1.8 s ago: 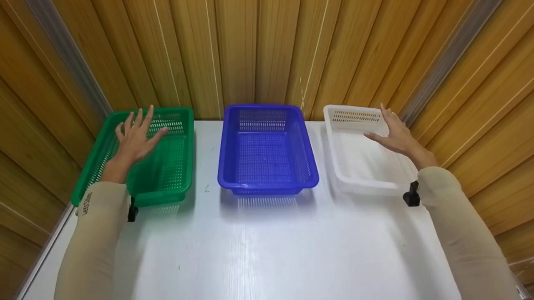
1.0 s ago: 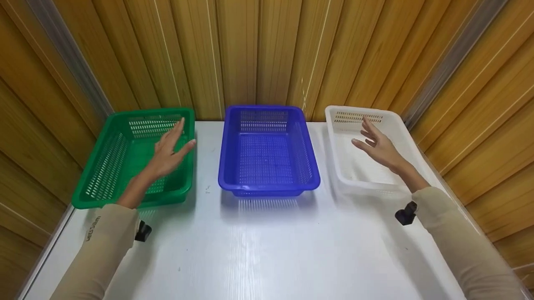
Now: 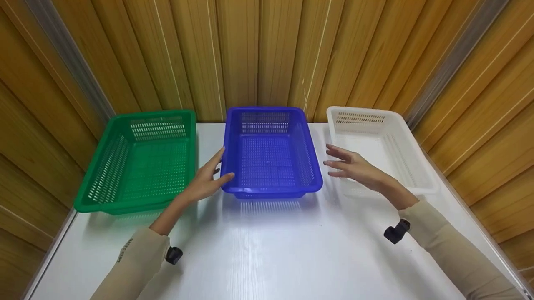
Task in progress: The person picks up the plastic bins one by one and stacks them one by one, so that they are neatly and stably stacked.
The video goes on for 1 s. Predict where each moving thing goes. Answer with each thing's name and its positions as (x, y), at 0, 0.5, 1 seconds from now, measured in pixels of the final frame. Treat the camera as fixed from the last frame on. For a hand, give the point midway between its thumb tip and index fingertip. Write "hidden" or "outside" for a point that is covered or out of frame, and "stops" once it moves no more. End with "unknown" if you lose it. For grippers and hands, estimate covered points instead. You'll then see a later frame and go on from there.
right hand: (331, 157) (322, 164) (316, 176)

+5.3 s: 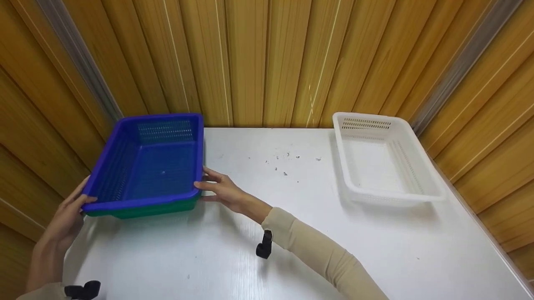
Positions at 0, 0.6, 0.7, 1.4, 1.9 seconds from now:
blue plastic basket: (153, 163) (154, 165) (154, 165) (158, 166) (172, 156)
green plastic basket: (147, 210) (147, 210) (147, 210) (157, 214) (172, 206)
left hand: (96, 188) (98, 192) (99, 193) (104, 195) (118, 187)
right hand: (201, 177) (203, 181) (204, 182) (205, 182) (222, 174)

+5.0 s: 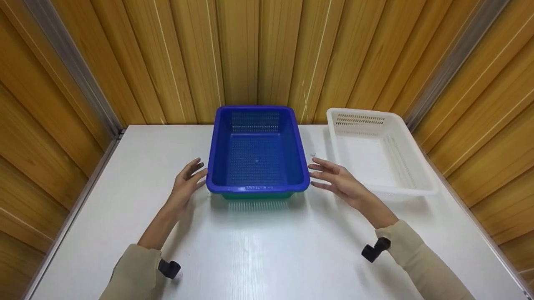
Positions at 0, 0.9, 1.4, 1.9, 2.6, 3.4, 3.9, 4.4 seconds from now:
white plastic basket: (377, 153) (377, 153) (377, 153) (377, 153) (380, 157) (384, 156) (390, 144) hidden
left hand: (208, 166) (272, 156) (331, 180) (341, 182) (349, 178) (352, 174) (355, 158) unknown
right hand: (319, 169) (415, 151) (449, 161) (447, 173) (430, 184) unknown

